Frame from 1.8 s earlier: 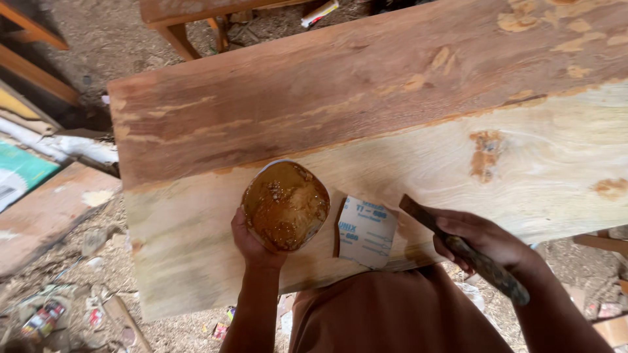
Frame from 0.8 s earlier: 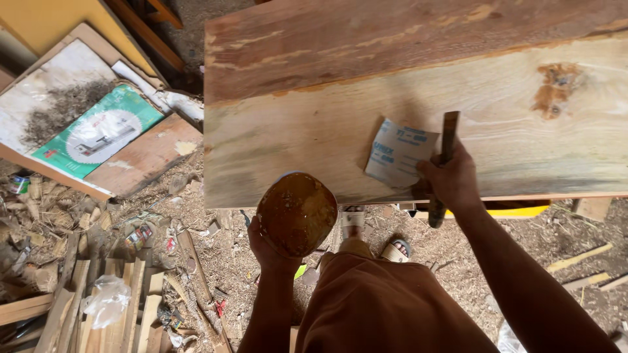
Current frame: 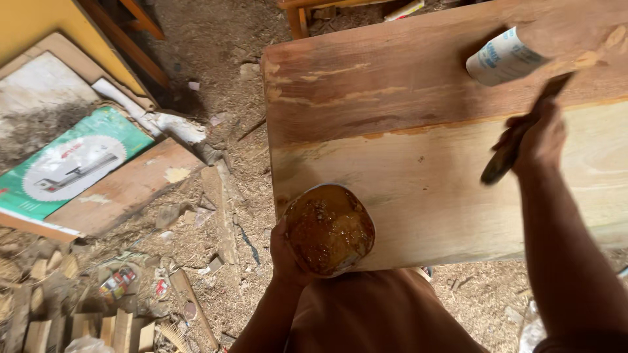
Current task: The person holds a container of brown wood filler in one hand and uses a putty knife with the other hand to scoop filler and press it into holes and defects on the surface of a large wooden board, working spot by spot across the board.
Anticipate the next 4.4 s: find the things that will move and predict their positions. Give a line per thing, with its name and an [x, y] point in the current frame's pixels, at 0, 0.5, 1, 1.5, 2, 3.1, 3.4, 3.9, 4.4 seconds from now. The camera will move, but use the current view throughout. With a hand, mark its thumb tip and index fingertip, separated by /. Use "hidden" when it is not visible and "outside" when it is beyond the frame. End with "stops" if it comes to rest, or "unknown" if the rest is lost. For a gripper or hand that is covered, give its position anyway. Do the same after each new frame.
white container of brown wood filler: [329, 230] [322, 225] [310, 224] [282, 246] [262, 233] [258, 156] [263, 154] [266, 151] [264, 147]
stained putty knife: [525, 127] [418, 202] [402, 209] [396, 222] [395, 222] [373, 207] [379, 198] [375, 206] [352, 225]
left hand: [284, 216]/[309, 202] [278, 208]/[305, 199] [266, 209]/[293, 196] [232, 247]/[260, 223] [212, 232]/[242, 210] [225, 129]/[254, 127] [228, 128]/[259, 128] [233, 123]/[262, 123] [231, 122]/[260, 120]
right hand: [555, 97]/[530, 105] [419, 173]/[400, 173] [403, 181]/[385, 192] [398, 195]/[381, 211] [399, 197]/[380, 204] [362, 190]/[379, 165] [363, 191]/[379, 167] [369, 176]/[385, 166] [342, 194]/[359, 179]

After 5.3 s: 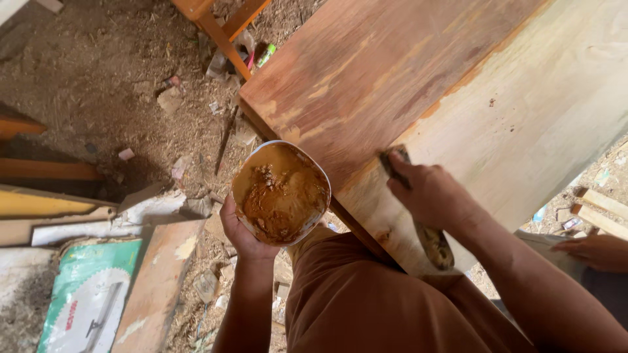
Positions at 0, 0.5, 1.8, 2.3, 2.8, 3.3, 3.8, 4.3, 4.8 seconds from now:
white container of brown wood filler: [281, 192] [268, 185] [273, 178] [267, 166] [284, 241] [307, 284] [307, 283] [308, 287] [303, 279]
stained putty knife: [418, 208] [422, 193] [404, 225] [552, 293] [522, 273] [498, 287] [444, 186] [443, 198] [441, 218]
left hand: [227, 195]/[252, 171] [218, 187]/[245, 162] [221, 183]/[248, 157] [212, 175]/[241, 145] [234, 270]/[253, 234] [260, 308]/[280, 272] [259, 299]/[276, 270] [260, 304]/[276, 275] [255, 292]/[272, 264]
right hand: [391, 181]/[393, 156] [394, 173]/[389, 143] [373, 199]/[372, 184] [564, 268]/[508, 243] [522, 242]/[488, 251] [499, 260]/[468, 270] [426, 196]/[403, 172] [426, 208]/[399, 190] [403, 214]/[394, 188]

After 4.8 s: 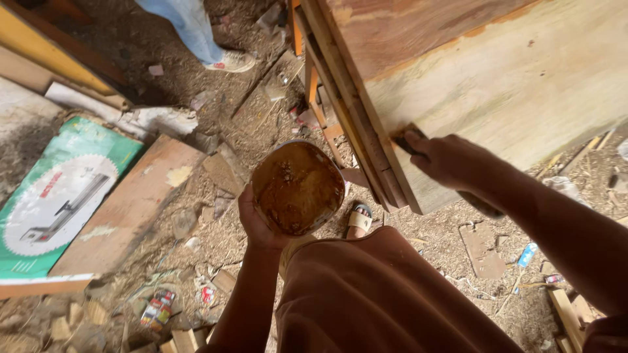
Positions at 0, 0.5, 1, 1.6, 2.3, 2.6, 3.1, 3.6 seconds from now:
white container of brown wood filler: [298, 188] [305, 180] [304, 179] [302, 181] [269, 162] [267, 149] [288, 162] [340, 164]
stained putty knife: [448, 173] [473, 166] [470, 189] [453, 149] [466, 287] [454, 279] [437, 266] [585, 185]
left hand: [249, 182]/[274, 164] [255, 175]/[282, 158] [255, 173]/[280, 155] [252, 175]/[278, 155] [226, 153]/[252, 135] [229, 129]/[257, 117] [248, 138]/[278, 129] [299, 146]/[329, 134]
right hand: [413, 158]/[411, 137] [432, 153]/[427, 129] [430, 176]/[423, 158] [410, 141]/[405, 121] [478, 271]/[474, 263] [456, 270]/[445, 267] [457, 247]/[435, 249] [614, 160]/[575, 162]

